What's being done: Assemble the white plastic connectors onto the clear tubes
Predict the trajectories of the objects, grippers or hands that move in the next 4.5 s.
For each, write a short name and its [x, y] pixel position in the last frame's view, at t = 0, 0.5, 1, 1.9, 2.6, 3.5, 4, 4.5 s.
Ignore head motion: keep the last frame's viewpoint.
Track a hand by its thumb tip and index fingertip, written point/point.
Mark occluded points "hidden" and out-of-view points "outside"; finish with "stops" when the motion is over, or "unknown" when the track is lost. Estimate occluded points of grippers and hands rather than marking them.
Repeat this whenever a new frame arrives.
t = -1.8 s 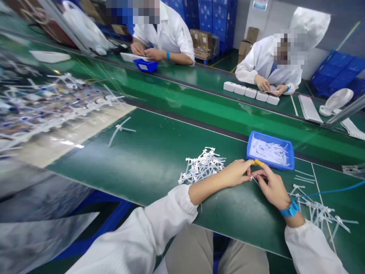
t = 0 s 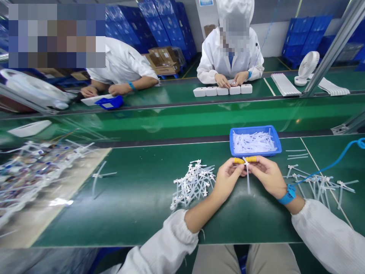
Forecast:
left hand: [246, 164]/[244, 165] [246, 165]/[245, 166] [245, 168]/[244, 172] [244, 169]/[243, 173] [244, 167]/[243, 166] [244, 169]/[242, 170] [243, 168]/[241, 170] [245, 171]/[244, 173]
right hand: [247, 165]/[245, 162] [247, 166]/[246, 166] [247, 168]/[246, 174] [246, 168]/[246, 170] [246, 165]/[245, 165] [246, 169]/[241, 161] [247, 168]/[242, 166] [249, 168]/[244, 173]

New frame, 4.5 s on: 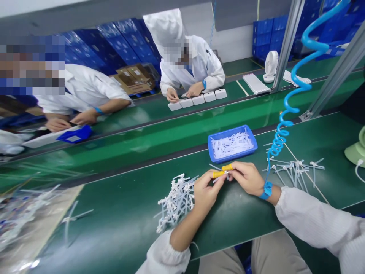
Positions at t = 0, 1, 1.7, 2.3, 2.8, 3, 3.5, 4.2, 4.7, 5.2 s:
white connector with clear tubes: [226, 174] [233, 160] hidden hidden hidden hidden hidden hidden hidden hidden
left hand: [225, 175]/[225, 177] [243, 172]/[250, 165] [173, 224]/[174, 219] [170, 224]/[173, 217] [170, 224]/[173, 217] [170, 225]/[174, 218] [169, 226]/[173, 218] [168, 226]/[173, 218] [167, 228]/[170, 218] [165, 226]/[161, 217]
right hand: [228, 171]/[225, 177] [220, 192]/[221, 197] [219, 194]/[205, 192] [211, 186]/[192, 185] [210, 186]/[196, 182] [209, 194]/[194, 188] [207, 192]/[193, 184] [209, 189]/[196, 172] [210, 188]/[196, 173] [206, 190]/[197, 176]

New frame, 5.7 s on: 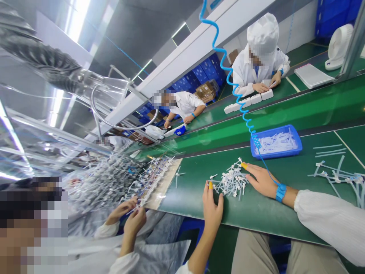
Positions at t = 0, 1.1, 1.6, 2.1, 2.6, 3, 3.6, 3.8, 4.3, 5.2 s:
white connector with clear tubes: hidden [242, 172] [248, 178] [251, 179] [275, 174] [275, 175] [275, 175] [274, 173] stops
short clear tube: hidden hidden hidden hidden hidden hidden hidden [266, 138] [266, 152] [277, 167]
left hand: [219, 194]/[211, 182] [231, 202]/[236, 189] [231, 202]/[236, 189] [247, 184]/[251, 179] [274, 174]/[277, 175] [272, 174]/[273, 177] [272, 174]/[273, 176] [271, 173]/[272, 174] [274, 172]/[272, 170] [273, 173]/[270, 171]
right hand: [247, 175]/[240, 165] [250, 170]/[246, 171] [254, 174]/[251, 177] [258, 152]/[253, 154] [266, 147]/[267, 151] [266, 147]/[266, 151] [268, 141]/[265, 145] [268, 138]/[264, 139] [267, 157]/[265, 152] [276, 168]/[273, 167]

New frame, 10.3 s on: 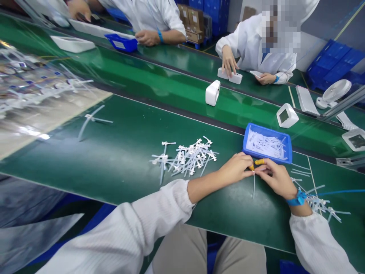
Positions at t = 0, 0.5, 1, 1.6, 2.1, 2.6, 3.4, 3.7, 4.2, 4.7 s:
white connector with clear tubes: [254, 172] [253, 172] [254, 172] [254, 174] [256, 169] [257, 164] [260, 171] [261, 168] [260, 164] [261, 166]
left hand: [256, 174]/[250, 173] [254, 172]/[250, 173] [254, 172]/[252, 173] [254, 173]/[251, 173] [254, 170]/[254, 170] [258, 165]/[255, 165] [255, 169]/[256, 171] [256, 170]/[258, 167] [257, 164]/[257, 164] [258, 167]/[258, 167]
right hand: [257, 171]/[256, 165] [255, 171]/[255, 172] [257, 170]/[255, 175] [254, 171]/[256, 177] [261, 164]/[258, 168] [269, 163]/[259, 163] [261, 173]/[261, 169] [261, 170]/[260, 165] [264, 166]/[261, 163] [262, 168]/[259, 164]

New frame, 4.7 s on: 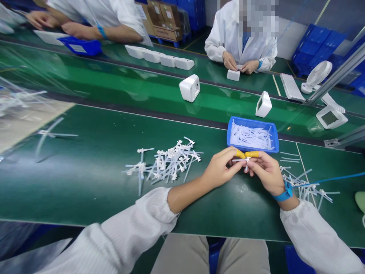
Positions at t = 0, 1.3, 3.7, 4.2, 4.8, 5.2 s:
white connector with clear tubes: [247, 160] [301, 175] [213, 152] [226, 167] [200, 162] [200, 162]
short clear tube: hidden hidden [228, 151] [235, 147] [241, 149] [232, 157]
left hand: [244, 161]/[244, 161] [247, 172]/[250, 165] [251, 176]/[253, 172] [247, 168]/[251, 167] [239, 158]/[244, 160] [243, 155]/[244, 157]
right hand: [247, 162]/[245, 158] [293, 179]/[281, 166] [240, 160]/[232, 155] [254, 155]/[247, 149] [258, 153]/[251, 149] [254, 157]/[249, 155]

